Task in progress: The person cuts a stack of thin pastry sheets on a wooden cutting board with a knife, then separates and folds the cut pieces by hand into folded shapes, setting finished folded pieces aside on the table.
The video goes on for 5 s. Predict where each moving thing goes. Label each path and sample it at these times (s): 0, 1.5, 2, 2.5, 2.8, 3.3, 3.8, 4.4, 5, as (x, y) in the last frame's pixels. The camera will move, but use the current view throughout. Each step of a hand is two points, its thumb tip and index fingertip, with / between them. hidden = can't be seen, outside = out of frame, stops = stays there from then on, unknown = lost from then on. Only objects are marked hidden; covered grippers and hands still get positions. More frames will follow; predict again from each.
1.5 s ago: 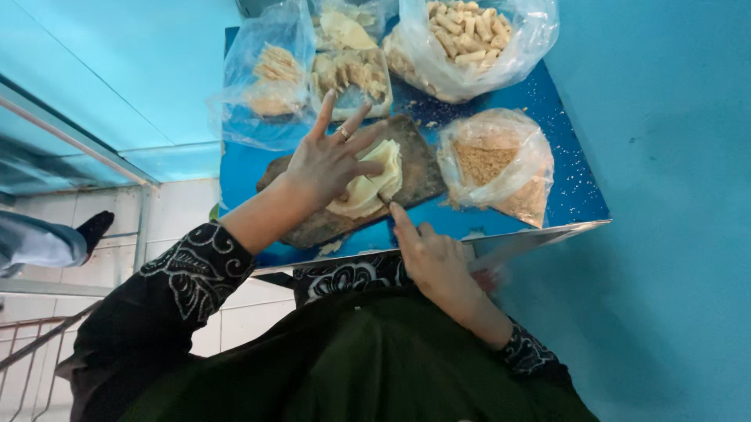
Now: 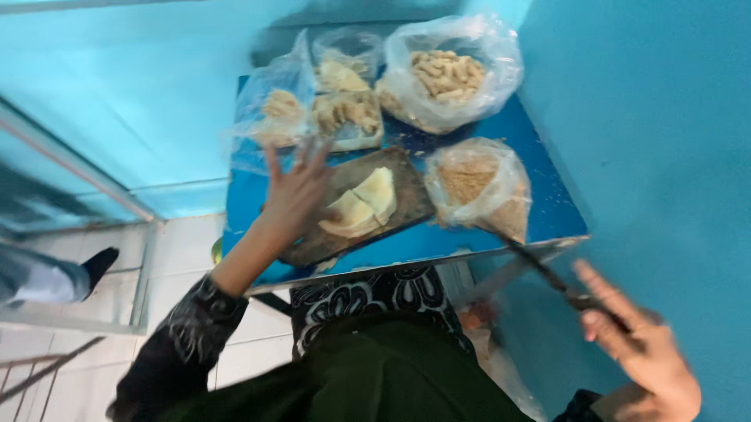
dark kitchen knife: (561, 285) (517, 191) stops
wedge-shaped stack of pastry sheets: (349, 217) (306, 186) (264, 167) (261, 163) (265, 192) (287, 214) (316, 208) (317, 186) (275, 124)
small stack of cut pastry sheets: (377, 191) (377, 191) (377, 191) (290, 196) (334, 196) (372, 197) (308, 190) (311, 174) (268, 110)
left hand: (332, 211)/(327, 175) (300, 188)/(296, 150) (260, 169)/(253, 140) (249, 165)/(244, 132) (246, 190)/(248, 149) (279, 211)/(282, 180) (316, 201)/(308, 176) (263, 168)/(243, 145) (241, 101)/(239, 99)
right hand: (578, 303)/(568, 274) (515, 160)/(523, 135) (358, 184)/(356, 161) (290, 198)/(302, 173) (341, 205)/(338, 179) (391, 196)/(378, 186) (323, 193)/(311, 178) (326, 193)/(328, 165) (273, 125)/(289, 121)

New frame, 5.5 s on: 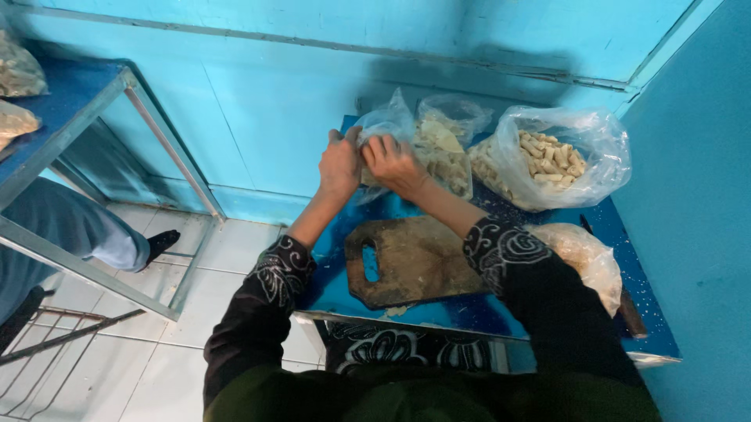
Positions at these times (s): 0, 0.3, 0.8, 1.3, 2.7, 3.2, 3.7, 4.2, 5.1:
thin bunch of pastry sheets: hidden hidden hidden (405, 244) (516, 273) (475, 296) (456, 244) (422, 252) (400, 257)
clear plastic bag of pastry sheets: (383, 138) (377, 147) (380, 147) stops
wooden cutting board: (425, 259) (425, 259) (425, 259) (425, 259) (425, 259) (427, 244) stops
left hand: (361, 141)/(361, 120) (369, 150)/(368, 129) (376, 141)/(377, 126) (379, 169)/(366, 136) (394, 275)/(393, 244) (392, 283)/(394, 256) (411, 281)/(410, 255) (406, 258)/(424, 247) (390, 262)/(401, 250)
right hand: (364, 140)/(372, 141) (379, 153)/(375, 146) (384, 148)/(381, 140) (419, 240)/(418, 238) (526, 282)/(531, 280) (485, 306)/(490, 296) (473, 258)/(478, 247) (433, 272)/(433, 259) (463, 240)/(461, 238)

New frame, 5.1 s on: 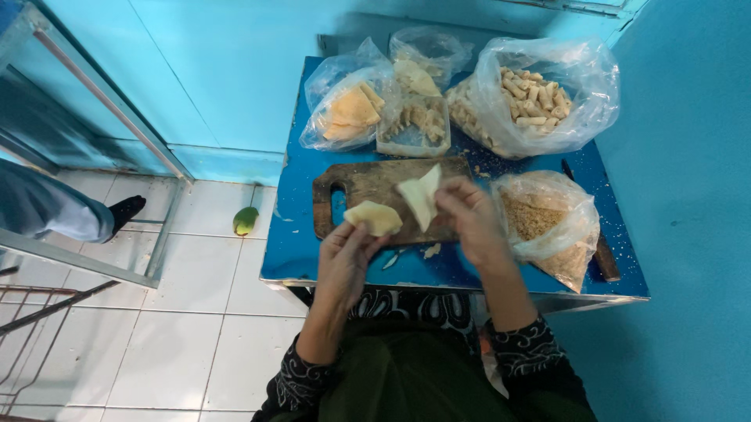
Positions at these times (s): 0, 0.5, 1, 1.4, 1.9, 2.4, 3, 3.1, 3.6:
thin bunch of pastry sheets: (373, 217) (373, 221) (372, 219) (370, 220) (355, 219) (377, 221) (379, 220) (366, 215) (341, 211)
single pastry sheet: (420, 195) (393, 225) (406, 208) (398, 214) (398, 203) stops
left hand: (363, 223)/(374, 210) (382, 222)/(381, 203) (376, 223)/(377, 207) (386, 225)/(376, 198) (362, 225)/(352, 198) (388, 228)/(378, 199) (391, 222)/(378, 197) (378, 218)/(367, 196) (328, 209)/(339, 197)
right hand: (440, 195)/(438, 193) (408, 223)/(407, 218) (421, 205)/(423, 202) (418, 214)/(418, 209) (409, 212)/(407, 195) (404, 227)/(402, 213) (407, 210)/(410, 192) (406, 209)/(410, 191) (402, 202)/(404, 197)

